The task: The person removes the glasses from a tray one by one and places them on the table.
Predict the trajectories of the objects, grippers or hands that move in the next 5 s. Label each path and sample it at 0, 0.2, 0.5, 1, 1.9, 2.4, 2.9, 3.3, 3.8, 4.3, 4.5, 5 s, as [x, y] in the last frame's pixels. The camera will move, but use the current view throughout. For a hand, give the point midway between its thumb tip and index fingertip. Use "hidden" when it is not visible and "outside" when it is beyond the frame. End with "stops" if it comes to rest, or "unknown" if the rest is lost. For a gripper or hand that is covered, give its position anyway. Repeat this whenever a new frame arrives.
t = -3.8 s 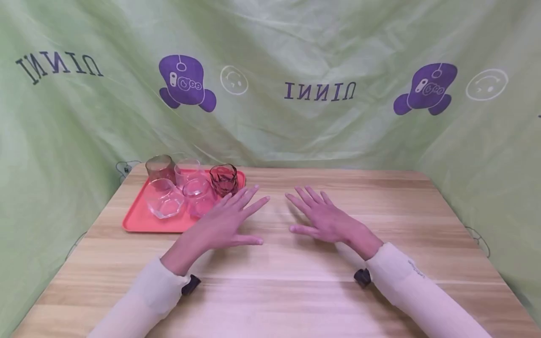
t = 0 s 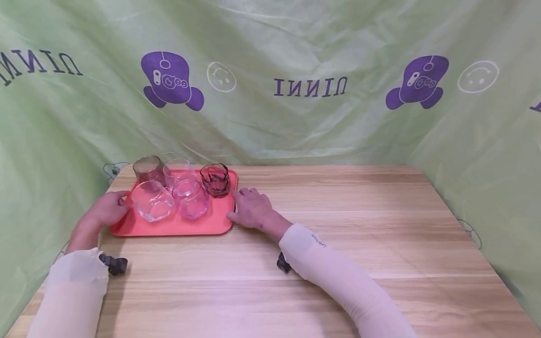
red plastic tray: [176, 204] [177, 203] [183, 202] [204, 202] [235, 200] [241, 200] stops
dark twisted glass: [216, 180] [218, 180] [223, 180] [241, 179] [269, 178] [275, 177] stops
pink tinted glass: [191, 198] [193, 198] [199, 198] [219, 197] [250, 197] [257, 197] stops
clear faceted glass: [178, 173] [180, 172] [187, 173] [205, 174] [235, 175] [241, 175] stops
clear hexagonal glass: [153, 201] [155, 201] [161, 201] [182, 199] [214, 198] [221, 197] stops
smoky brown glass: [150, 171] [152, 171] [157, 171] [176, 170] [206, 169] [212, 168] stops
left hand: [126, 200] [127, 200] [132, 198] [151, 198] [182, 202] [188, 198] stops
right hand: [229, 203] [231, 204] [237, 203] [255, 202] [285, 202] [291, 201] [293, 190] [287, 177] [279, 173] [276, 172] stops

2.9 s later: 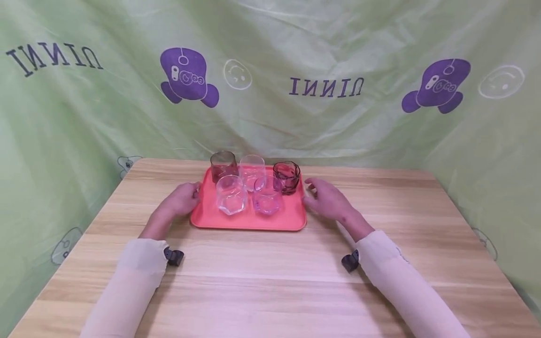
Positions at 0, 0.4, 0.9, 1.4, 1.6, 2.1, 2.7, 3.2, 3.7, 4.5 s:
dark twisted glass: [287, 177] [287, 177] [287, 177] [287, 177] [287, 177] [287, 176] [288, 177] [302, 171] [344, 171] [394, 173]
right hand: [304, 190] [298, 177] [290, 173] [288, 172] [287, 172] [285, 174] [287, 174] [301, 168] [345, 167] [397, 167]

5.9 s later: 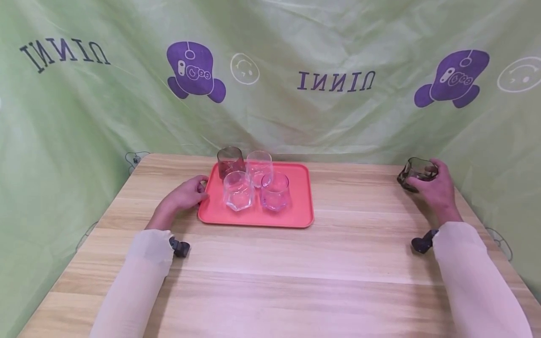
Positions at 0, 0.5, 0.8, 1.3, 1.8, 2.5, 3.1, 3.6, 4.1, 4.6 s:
right hand: [423, 168] [423, 168] [423, 164] [395, 159] [340, 167] [288, 189] [276, 188] [277, 188] [277, 188] [281, 185]

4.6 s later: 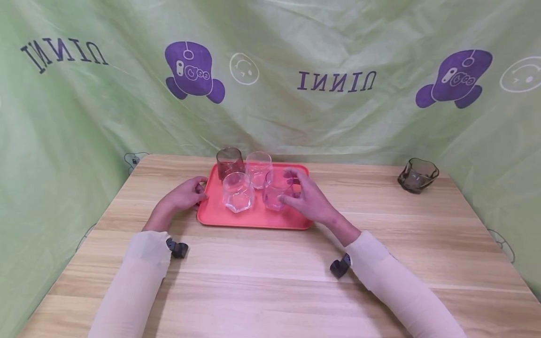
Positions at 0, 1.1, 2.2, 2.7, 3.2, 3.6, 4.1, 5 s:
pink tinted glass: [278, 190] [350, 171] [385, 170] stops
right hand: [281, 186] [356, 167] [396, 166] [395, 167] [396, 168] [397, 168] [397, 166] [361, 162]

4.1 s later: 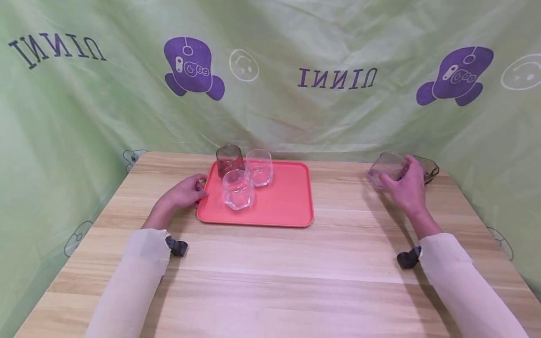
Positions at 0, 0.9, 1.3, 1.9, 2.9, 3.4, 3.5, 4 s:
right hand: [397, 164] [361, 160] [331, 165] [292, 168] [265, 164] [261, 166] stops

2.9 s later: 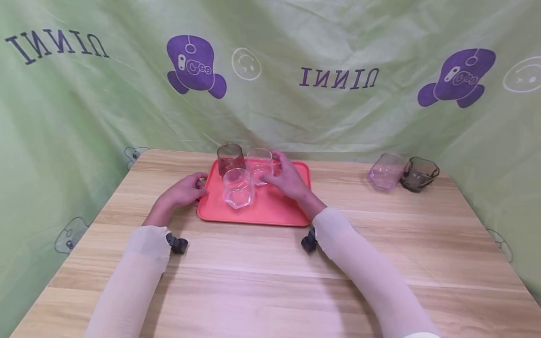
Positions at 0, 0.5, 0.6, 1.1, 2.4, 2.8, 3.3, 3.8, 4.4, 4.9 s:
clear faceted glass: [260, 166] [260, 166] [260, 166] [260, 166] [290, 162] [314, 162] [336, 166] [346, 170] stops
right hand: [266, 163] [262, 165] [260, 165] [259, 165] [290, 161] [316, 160] [339, 162] [351, 166] stops

